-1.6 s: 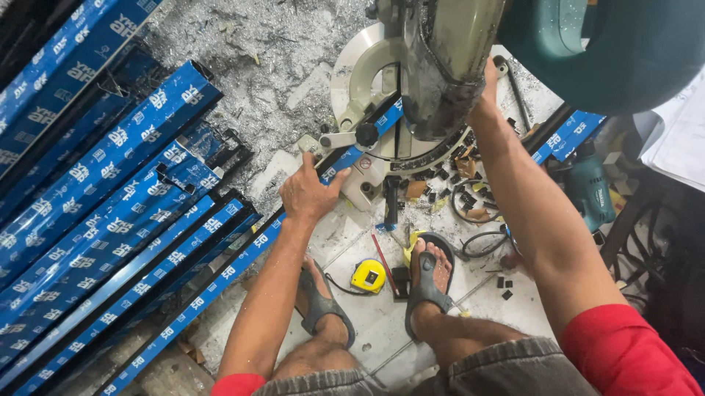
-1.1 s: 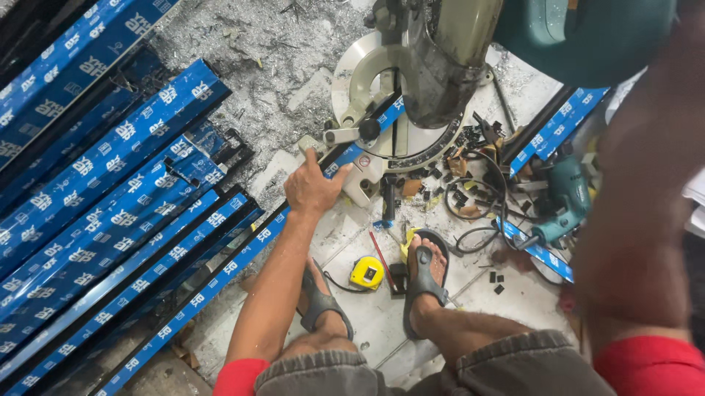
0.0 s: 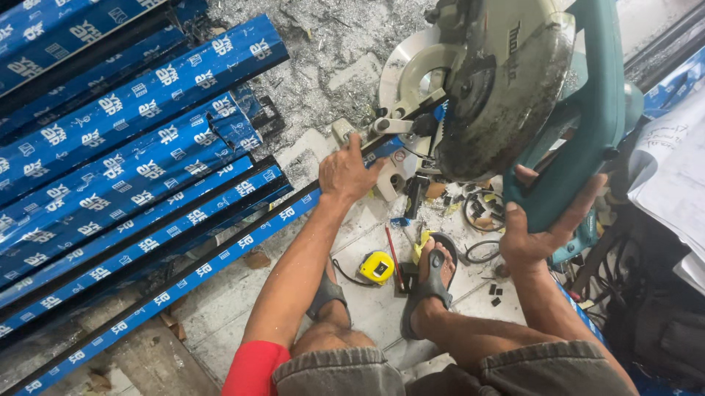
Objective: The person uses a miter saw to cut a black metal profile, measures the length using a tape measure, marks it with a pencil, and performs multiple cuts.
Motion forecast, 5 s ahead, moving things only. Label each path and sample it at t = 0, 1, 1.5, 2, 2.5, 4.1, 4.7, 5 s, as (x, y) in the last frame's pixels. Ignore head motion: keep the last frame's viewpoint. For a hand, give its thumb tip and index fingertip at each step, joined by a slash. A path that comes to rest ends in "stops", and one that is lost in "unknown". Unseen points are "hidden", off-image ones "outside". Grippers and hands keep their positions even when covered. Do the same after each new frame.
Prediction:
long black metal profile with blue film: (284, 213) (305, 202) (292, 213) (292, 215) (290, 211) (287, 215) (281, 215) (281, 216)
teal and grey miter saw: (523, 88) (562, 65) (552, 57) (552, 57) (552, 57) hidden (522, 99) (517, 103)
right hand: (519, 198)/(600, 180) (628, 149)/outside (535, 161)/(598, 113) (425, 155)/(426, 153) (410, 136)/(432, 118) unknown

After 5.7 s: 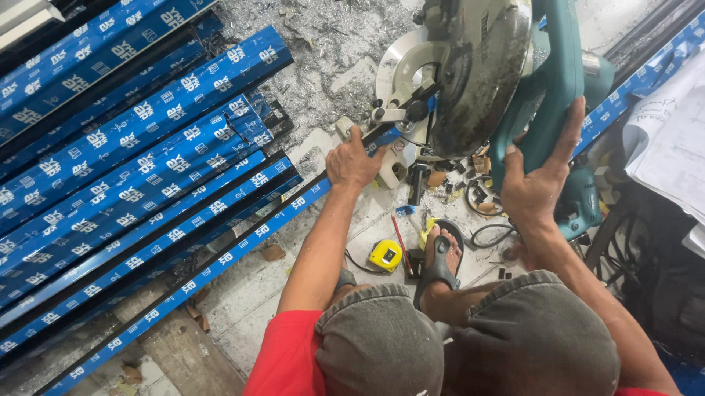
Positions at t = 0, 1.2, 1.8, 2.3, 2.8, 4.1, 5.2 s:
long black metal profile with blue film: (295, 202) (304, 200) (304, 200) (305, 200) (303, 201) (302, 198) (327, 176)
teal and grey miter saw: (501, 77) (515, 72) (508, 82) (504, 82) (498, 84) hidden (517, 33)
short black metal profile piece with blue film: hidden (701, 5) (701, 5) (701, 5) (701, 5) (701, 5) (627, 36)
left hand: (387, 146)/(361, 141) (387, 151)/(361, 139) (390, 150)/(363, 142) (392, 150)/(364, 143) (390, 149)/(363, 141) (389, 148)/(352, 132) (372, 157)/(350, 138)
right hand: (517, 150)/(582, 100) (510, 152)/(578, 106) (493, 162)/(544, 130) (487, 166)/(534, 137) (483, 166)/(528, 140) unknown

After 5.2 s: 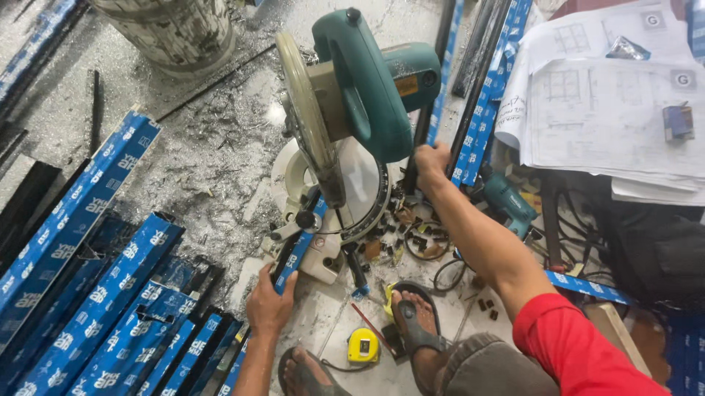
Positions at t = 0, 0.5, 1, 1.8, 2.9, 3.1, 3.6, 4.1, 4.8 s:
long black metal profile with blue film: (260, 312) (260, 316) (251, 338) (239, 372) (250, 386) (249, 384) (249, 383) (251, 358) (248, 344)
short black metal profile piece with blue film: (437, 88) (476, 99) hidden hidden hidden hidden hidden hidden hidden
left hand: (293, 274)/(272, 263) (286, 281)/(272, 277) (287, 279)/(273, 284) (293, 282)/(282, 284) (300, 305)/(289, 309) (302, 302)/(294, 308) (299, 304)/(291, 309) (307, 286)/(285, 285) (306, 266)/(284, 253)
right hand: (423, 152)/(423, 148) (460, 162)/(475, 153) (399, 198)/(396, 186) (309, 257)/(316, 258) (307, 295)/(306, 271) (301, 308)/(299, 283) (297, 284)/(294, 283) (316, 282)/(294, 265) (312, 268)/(311, 241)

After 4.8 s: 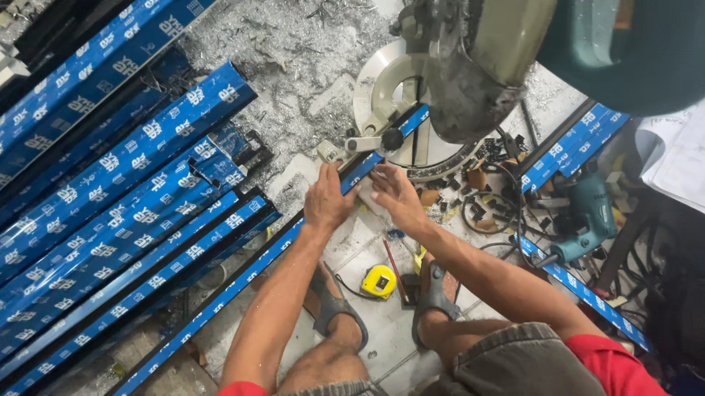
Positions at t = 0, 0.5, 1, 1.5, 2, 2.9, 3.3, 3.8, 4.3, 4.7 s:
long black metal profile with blue film: (280, 242) (283, 236) (288, 234) (284, 238) (279, 244) (271, 254) stops
right hand: (371, 197)/(378, 168) (376, 196)/(381, 165) (375, 194)/(383, 160) (384, 182)/(405, 143) (398, 173)/(400, 162) (382, 155)/(403, 141) (384, 152)/(402, 130) (387, 161)/(395, 138) (624, 11)/(645, 45) (589, 60)/outside

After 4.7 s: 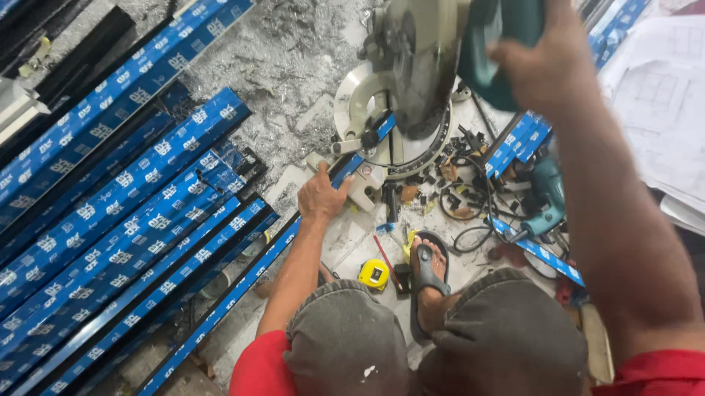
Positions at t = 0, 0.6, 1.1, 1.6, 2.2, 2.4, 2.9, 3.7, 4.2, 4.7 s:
teal and grey miter saw: (441, 61) (429, 90) (427, 91) (428, 93) (427, 94) (428, 93) (428, 93) (426, 94) stops
right hand: (491, 43)/outside (459, 157)/(504, 97) (453, 164)/(496, 115) (451, 165)/(493, 115) (450, 165)/(492, 116) (449, 165)/(493, 114) (447, 164)/(491, 114) (448, 171)/(485, 128) (442, 176)/(479, 138) (435, 179)/(471, 147)

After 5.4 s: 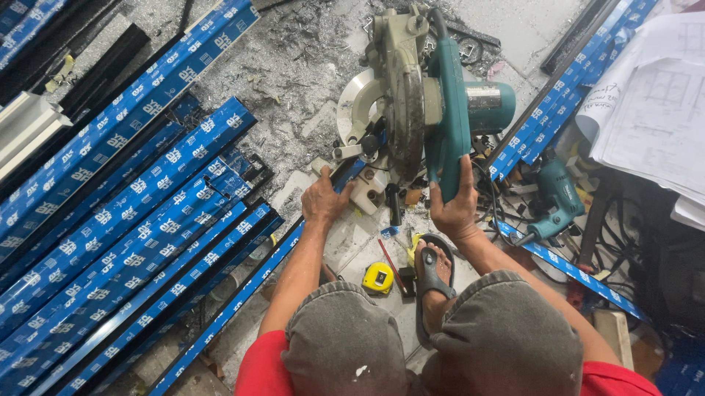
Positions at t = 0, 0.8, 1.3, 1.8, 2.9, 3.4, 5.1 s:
teal and grey miter saw: (421, 105) (431, 66) (428, 64) (434, 60) (427, 45) (428, 78) (413, 99)
right hand: (433, 185)/(466, 156) (477, 39)/outside (494, 15)/outside (386, 98)/(389, 99) outside (470, 56)/outside (435, 160)/(465, 114)

